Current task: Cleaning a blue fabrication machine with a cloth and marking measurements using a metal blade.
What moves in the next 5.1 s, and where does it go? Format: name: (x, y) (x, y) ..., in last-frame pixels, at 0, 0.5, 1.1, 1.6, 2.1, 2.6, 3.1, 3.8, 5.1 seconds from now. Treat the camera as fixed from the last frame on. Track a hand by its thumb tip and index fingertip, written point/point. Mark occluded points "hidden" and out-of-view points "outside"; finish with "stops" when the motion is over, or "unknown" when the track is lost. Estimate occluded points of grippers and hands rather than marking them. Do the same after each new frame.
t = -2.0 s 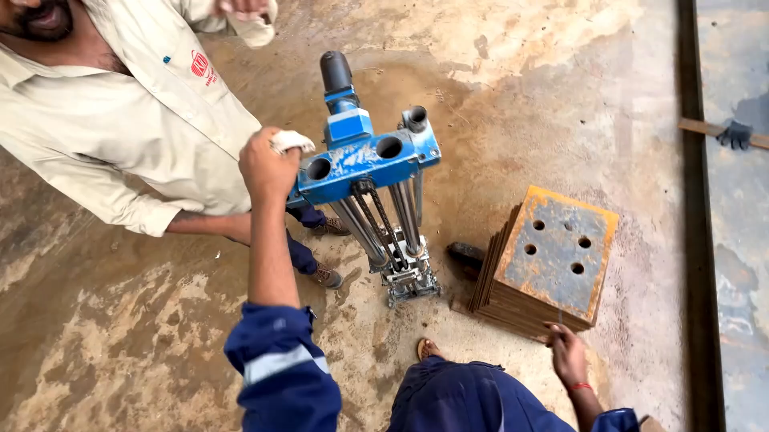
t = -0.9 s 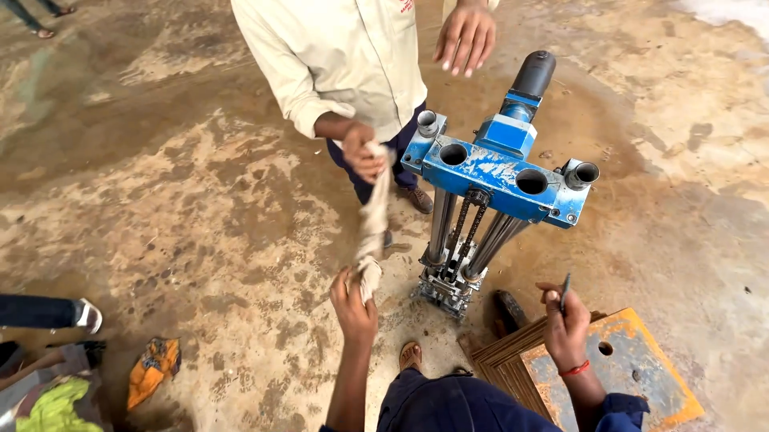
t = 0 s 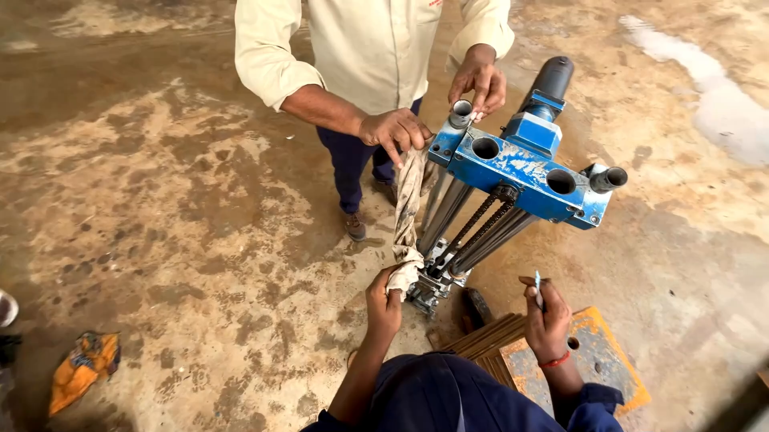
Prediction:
off-white cloth rag: (407, 222) (400, 216) (405, 196) (380, 201) (364, 207) (384, 214) (383, 213) (427, 195) hidden
metal hacksaw blade: (538, 292) (520, 304) (528, 323) (517, 314) (512, 314) (503, 318) (506, 300) (629, 366) (632, 291)
left hand: (398, 277)/(402, 265) (379, 268)/(383, 255) (396, 253)/(404, 244) (371, 258)/(377, 249) (355, 260)/(360, 245) (361, 257)/(368, 243) (352, 259)/(362, 245) (416, 237)/(419, 200) unknown
right hand: (531, 287)/(524, 279) (520, 305)/(516, 291) (525, 320)/(525, 308) (522, 319)/(518, 302) (517, 327)/(517, 309) (512, 340)/(510, 313) (497, 325)/(494, 317) (585, 344)/(568, 323) (587, 242)/(592, 240)

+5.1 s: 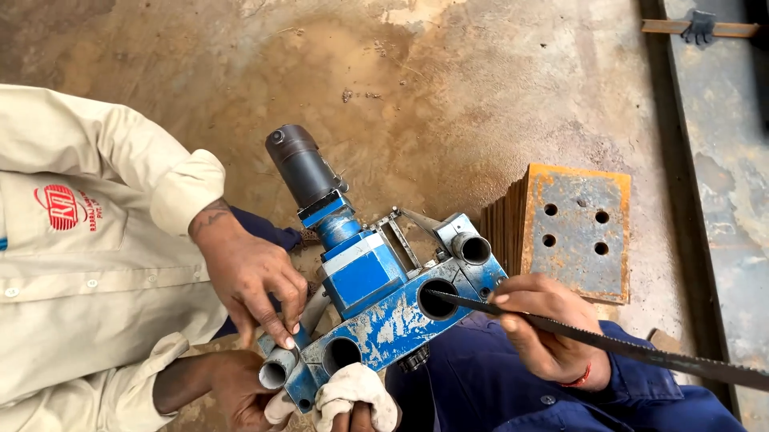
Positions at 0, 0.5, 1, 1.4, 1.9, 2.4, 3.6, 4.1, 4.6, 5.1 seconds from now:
off-white cloth rag: hidden hidden (351, 376) (352, 372) (355, 372) (380, 355) (393, 371) (411, 364) (393, 393) (357, 382)
metal hacksaw blade: (595, 340) (605, 357) (623, 360) (619, 348) (590, 318) (555, 270) (524, 230) (539, 182) (517, 312) (402, 401)
right hand: (511, 311)/(511, 296) (495, 313)/(492, 302) (493, 320)/(487, 306) (494, 307)/(489, 294) (577, 316)/(551, 292) (540, 274)/(511, 235) (521, 237)/(494, 212) (584, 206)/(545, 198) (488, 325)/(470, 322) (396, 405)/(395, 380)

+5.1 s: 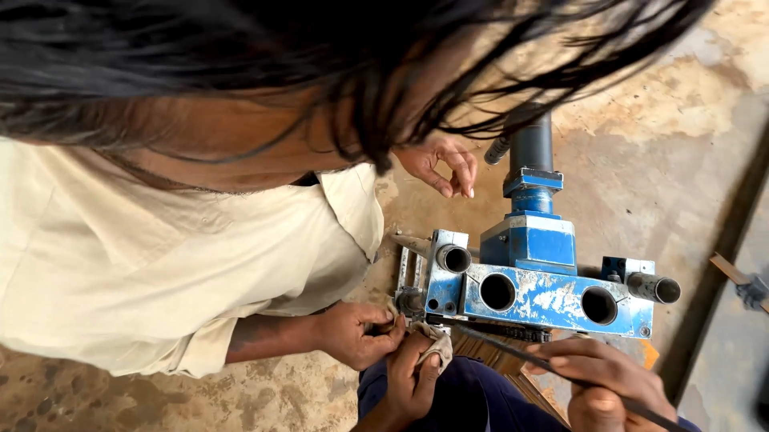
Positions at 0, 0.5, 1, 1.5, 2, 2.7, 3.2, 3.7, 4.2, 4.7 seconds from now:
off-white cloth rag: (433, 340) (416, 329) (418, 334) (416, 329) (408, 338) (401, 337) (402, 326) (400, 324) (394, 321) (401, 324)
metal hacksaw blade: (577, 380) (601, 369) (581, 297) (491, 185) (396, 296) (339, 308) (589, 226) (415, 224) (600, 354) (620, 360)
left hand: (436, 354)/(437, 353) (421, 337)/(434, 334) (417, 330)/(424, 331) (406, 329)/(414, 322) (401, 333)/(411, 323) (403, 333)/(414, 329) (399, 334)/(411, 326) (400, 335)/(411, 328) (391, 334)/(402, 327) (400, 336)/(411, 330)
right hand: (594, 378)/(555, 360) (521, 334)/(503, 328) (443, 325)/(452, 313) (430, 304)/(450, 281) (410, 335)/(437, 306) (400, 340)/(425, 308) (451, 305)/(471, 298) (410, 320)/(444, 307) (491, 344)/(500, 334) (477, 340)/(475, 328)

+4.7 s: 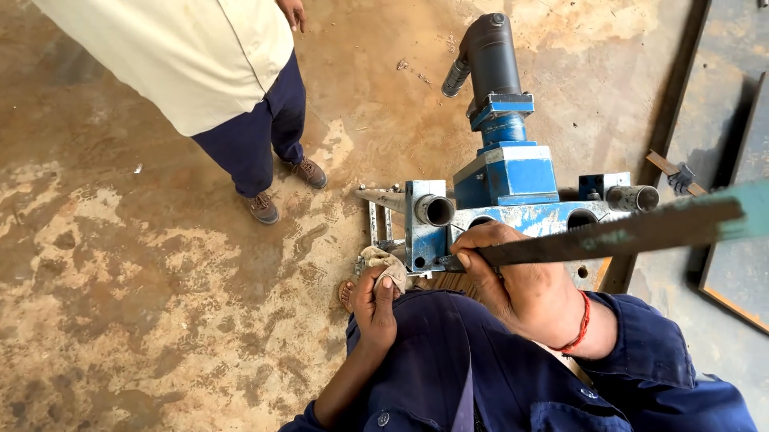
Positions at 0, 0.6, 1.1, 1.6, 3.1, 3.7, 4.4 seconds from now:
off-white cloth rag: (384, 268) (377, 267) (377, 268) (363, 277) (341, 268) (375, 260) (344, 263)
metal hacksaw blade: (607, 238) (577, 298) (622, 339) (628, 245) (602, 187) (645, 244) (622, 303)
left hand: (387, 279)/(395, 271) (387, 278)/(398, 270) (382, 280)/(393, 272) (377, 284)/(386, 275) (366, 273)/(374, 266) (382, 269)/(392, 266) (374, 266)/(382, 262)
right hand: (469, 256)/(465, 245) (473, 288)/(467, 278) (505, 262)/(507, 252) (491, 247)/(484, 241) (479, 223)/(475, 214) (497, 232)/(497, 228) (493, 255)/(494, 247)

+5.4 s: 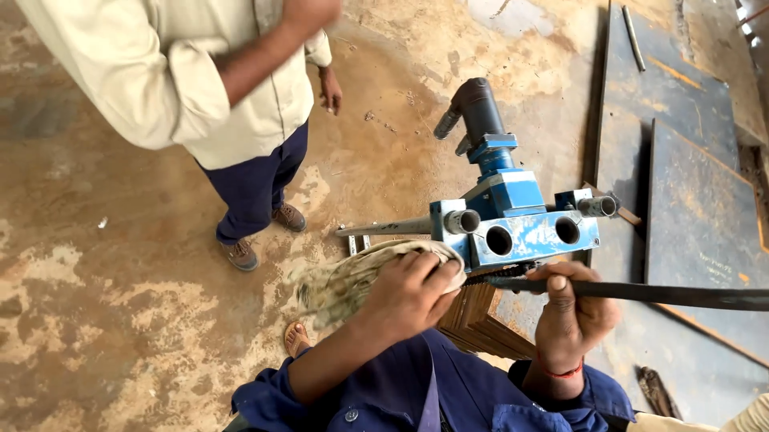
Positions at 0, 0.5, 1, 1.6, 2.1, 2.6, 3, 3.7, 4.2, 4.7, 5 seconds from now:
off-white cloth rag: (367, 274) (391, 248) (417, 254) (393, 240) (380, 247) (388, 248) (409, 284) (457, 323) (450, 221) (439, 223) (405, 186)
metal hacksaw blade: (625, 292) (641, 340) (624, 332) (605, 328) (604, 340) (617, 361) (621, 356) (591, 328) (607, 318) (613, 347) (613, 343)
left hand: (446, 295)/(448, 266) (446, 282)/(451, 267) (432, 275)/(426, 255) (426, 272)/(431, 253) (417, 277)/(420, 255) (439, 285)/(453, 263) (446, 330)/(453, 305) (463, 336)/(461, 327) (441, 258)/(450, 226) (428, 226)/(433, 221) (401, 190)/(407, 177)
right hand: (558, 275)/(553, 266) (559, 312)/(554, 300) (552, 303)/(547, 294) (560, 306)/(552, 295) (565, 318)/(562, 307) (546, 333)/(540, 321) (536, 336)/(526, 322) (502, 328)/(497, 316) (530, 316)/(524, 306) (535, 329)/(530, 320) (553, 328)/(550, 316)

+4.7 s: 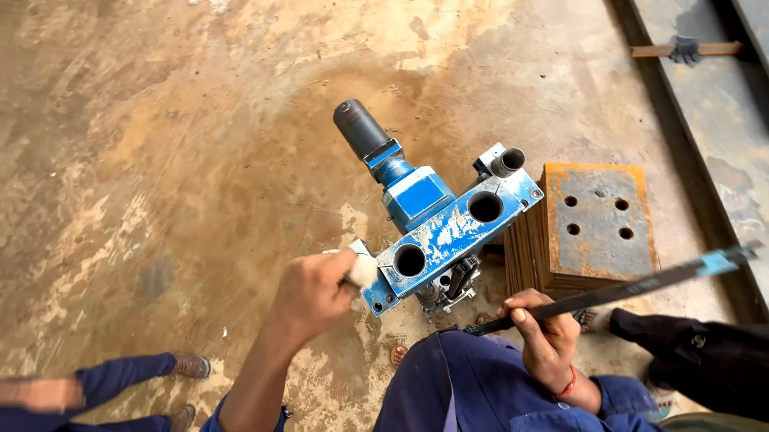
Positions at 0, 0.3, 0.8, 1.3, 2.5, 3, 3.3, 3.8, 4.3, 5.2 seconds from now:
off-white cloth rag: (359, 270) (295, 270) (393, 219) (395, 241) (368, 247) (351, 281) (349, 282) (348, 283) (350, 281) (345, 274)
metal hacksaw blade: (613, 292) (610, 287) (605, 295) (589, 379) (578, 337) (435, 113) (444, 117) (461, 109) (494, 144) (491, 145)
left hand: (350, 279)/(352, 272) (287, 280)/(298, 258) (403, 231)/(404, 207) (418, 222)/(421, 197) (382, 256)/(383, 242) (343, 344)/(354, 308) (350, 328)/(355, 306) (352, 319)/(351, 303) stops
right hand: (520, 310)/(512, 302) (538, 299)/(531, 288) (538, 299)/(534, 288) (579, 359)/(582, 345) (554, 320)/(557, 300) (391, 199)/(394, 189) (401, 202)/(402, 192) (397, 202)/(401, 194) (417, 210)/(419, 206) (424, 232)/(426, 227)

